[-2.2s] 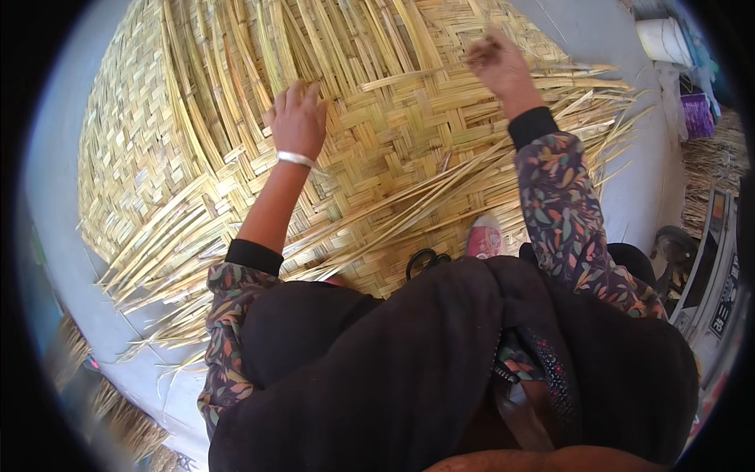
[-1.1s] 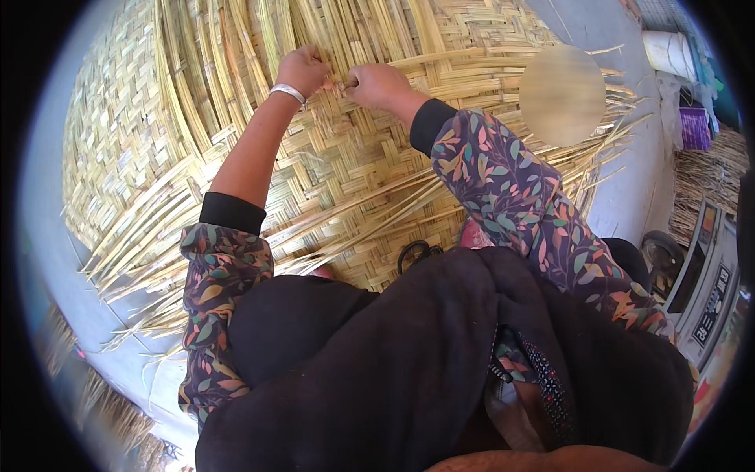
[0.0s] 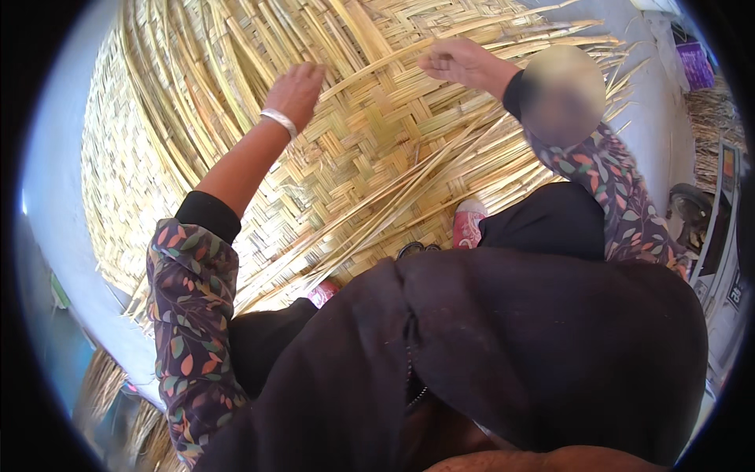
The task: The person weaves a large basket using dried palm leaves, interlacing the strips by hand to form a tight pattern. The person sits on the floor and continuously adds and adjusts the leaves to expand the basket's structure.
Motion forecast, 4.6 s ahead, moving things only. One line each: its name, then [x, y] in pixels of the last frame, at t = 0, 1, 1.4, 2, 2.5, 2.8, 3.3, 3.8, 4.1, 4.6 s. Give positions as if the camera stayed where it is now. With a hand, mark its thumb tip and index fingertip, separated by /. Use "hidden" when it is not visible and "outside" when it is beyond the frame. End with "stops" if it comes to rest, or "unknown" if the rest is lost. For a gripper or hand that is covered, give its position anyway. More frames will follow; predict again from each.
dried palm leaf strip: [446, 35] [448, 54] [448, 54] [448, 54] [448, 54] [448, 54] [448, 54] [448, 54] hidden hidden
left hand: [309, 87]/[319, 66] [307, 77]/[296, 81] [313, 74]/[298, 81] [304, 74]/[294, 78] [300, 76]/[290, 78] [302, 68]/[298, 65] [296, 57]/[304, 58] [301, 49]/[313, 50] [325, 50]/[326, 50] [303, 59]/[313, 59]
right hand: [431, 46]/[423, 51] [356, 36]/[347, 37] [353, 33]/[345, 31] [360, 31]/[352, 30] [365, 29]/[353, 28] [367, 1]/[359, 8] outside [322, 15]/[317, 22] [314, 17]/[303, 26] [403, 18]/[403, 22]

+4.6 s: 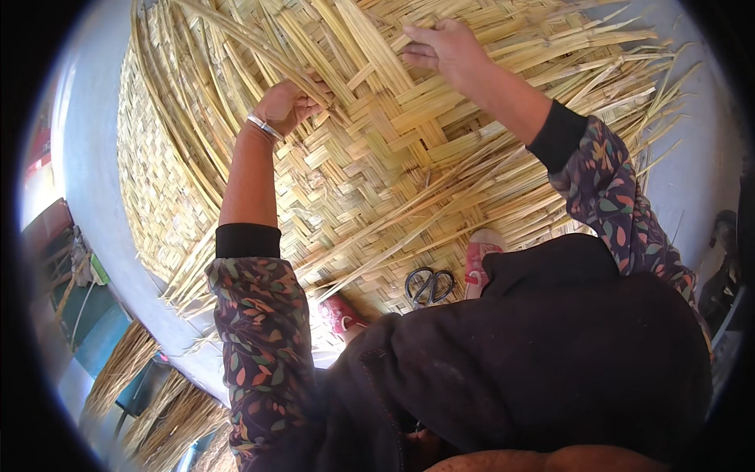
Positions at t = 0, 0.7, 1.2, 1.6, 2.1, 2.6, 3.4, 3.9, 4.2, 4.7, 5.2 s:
long dried palm leaf strip: hidden hidden hidden hidden hidden hidden hidden hidden hidden [584, 317] [600, 289]
left hand: [308, 77]/[321, 75] [326, 101]/[332, 74] [334, 100]/[342, 87] [324, 95]/[308, 87] [383, 103]/[358, 89] [341, 105]/[324, 85] [325, 129]/[318, 119] [346, 142]/[334, 132] [344, 143]/[334, 133] [338, 136]/[332, 126] [331, 134]/[326, 125]
right hand: [407, 27]/[411, 30] [370, 49]/[396, 26] [375, 86]/[398, 60] [386, 85]/[407, 64] [424, 68]/[427, 60] [596, 248]/[594, 248] [596, 305]/[596, 297] [597, 289]/[601, 287] [566, 315]/[572, 313] [579, 329]/[581, 328] [595, 289]/[602, 289]

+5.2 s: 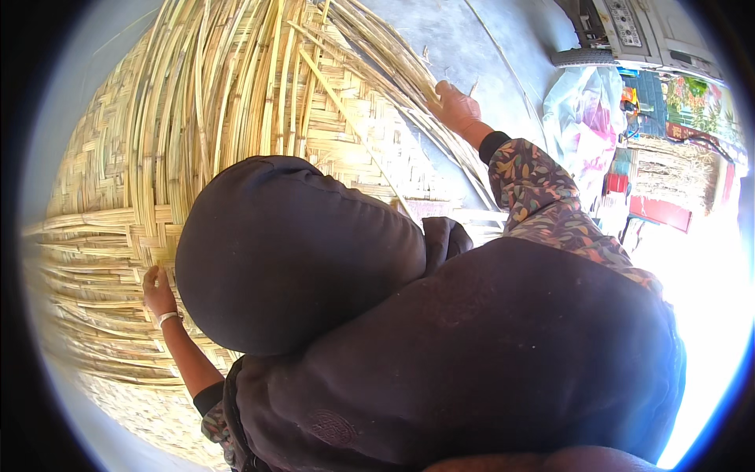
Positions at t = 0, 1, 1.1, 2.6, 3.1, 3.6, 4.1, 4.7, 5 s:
long dried palm leaf strip: [434, 97] [449, 112] [451, 111] [136, 149] [84, 195] [68, 370] [138, 270] [141, 281] [148, 279]
left hand: [160, 270]/[155, 268] [164, 273]/[159, 271] [164, 274]/[158, 272] [142, 182]/[127, 155] [132, 211]/[131, 205] [101, 417]/[95, 415] [162, 333]/[180, 329] [170, 327]/[158, 328] [171, 327]/[156, 326]
right hand: [427, 103]/[437, 94] [452, 116]/[454, 112] [454, 115]/[455, 111] [70, 167]/[86, 173] unknown

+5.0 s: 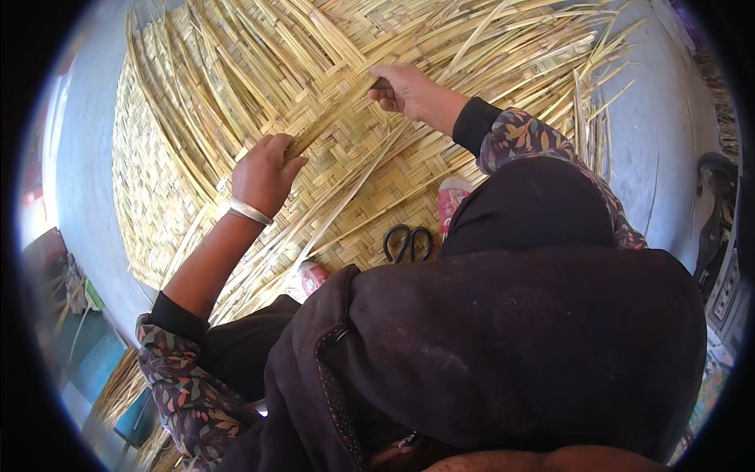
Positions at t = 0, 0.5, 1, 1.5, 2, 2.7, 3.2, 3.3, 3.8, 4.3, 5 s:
long dried palm leaf strip: [330, 111] [328, 128] [315, 102] [292, 34] [302, 17] hidden hidden hidden [307, 30] [293, 37] [271, 80]
left hand: [302, 160]/[288, 143] [305, 185]/[295, 189] [270, 170]/[262, 174] [243, 89]/[239, 67] [271, 73]/[261, 77] [271, 71]/[263, 78] [231, 54]/[252, 49] [226, 50]/[253, 42] [261, 29]/[282, 26] [264, 35]/[277, 33] [207, 132]/[208, 129]
right hand: [370, 68]/[368, 76] [358, 80]/[364, 88] [347, 83]/[347, 61] [349, 40]/[352, 40] [316, 16]/[320, 23] [303, 26]/[306, 33] [311, 28]/[310, 37] [311, 27]/[309, 37] [311, 31]/[310, 41] [304, 47]/[304, 51] [334, 37]/[345, 32]

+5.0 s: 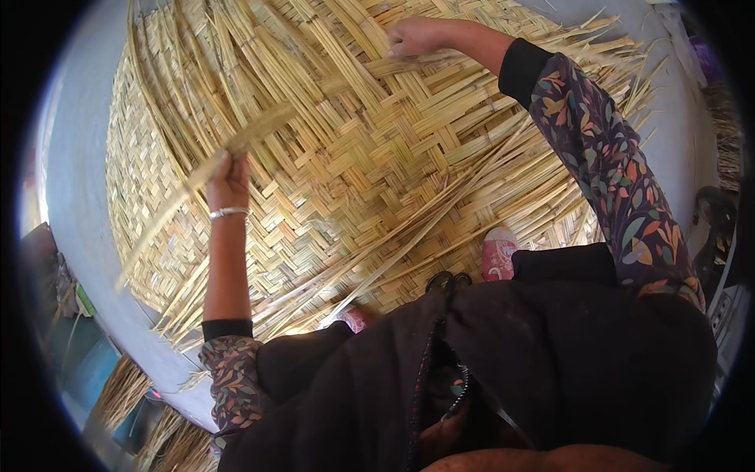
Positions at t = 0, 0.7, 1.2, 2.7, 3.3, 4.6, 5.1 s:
long dried palm leaf strip: [309, 97] [334, 106] [325, 104] [343, 115] [344, 113] stops
left hand: [225, 151]/[226, 146] [266, 151]/[261, 148] [274, 141]/[263, 149] [332, 82]/[325, 80] [331, 77]/[327, 73] [330, 80]/[318, 76] [352, 124]/[339, 129]
right hand: [389, 56]/[400, 51] [386, 76]/[404, 71] [382, 67]/[399, 62] [370, 125]/[382, 108] [369, 124]/[375, 112] stops

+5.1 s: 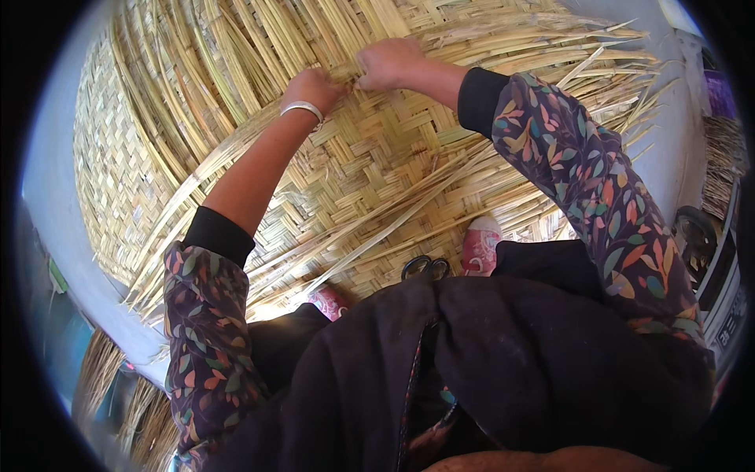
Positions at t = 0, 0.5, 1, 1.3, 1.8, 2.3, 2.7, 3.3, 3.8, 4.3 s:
long dried palm leaf strip: [342, 74] [320, 80] [282, 100] [256, 118] [252, 106] [266, 93] hidden hidden hidden hidden
left hand: [344, 87]/[328, 91] [283, 94]/[270, 89] [247, 128]/[231, 134] [230, 146]/[223, 142] [221, 106]/[228, 103] [268, 68]/[247, 59] [257, 72]/[251, 81] [261, 74]/[258, 77] [264, 75]/[258, 80] [242, 87]/[243, 83]
right hand: [364, 85]/[371, 69] [381, 71]/[365, 59] [389, 69]/[351, 53] [304, 97]/[286, 82] [268, 108]/[276, 91] [271, 95]/[295, 83] [271, 98]/[298, 84] [274, 97]/[295, 86] [272, 96]/[297, 83] [271, 93]/[290, 82]

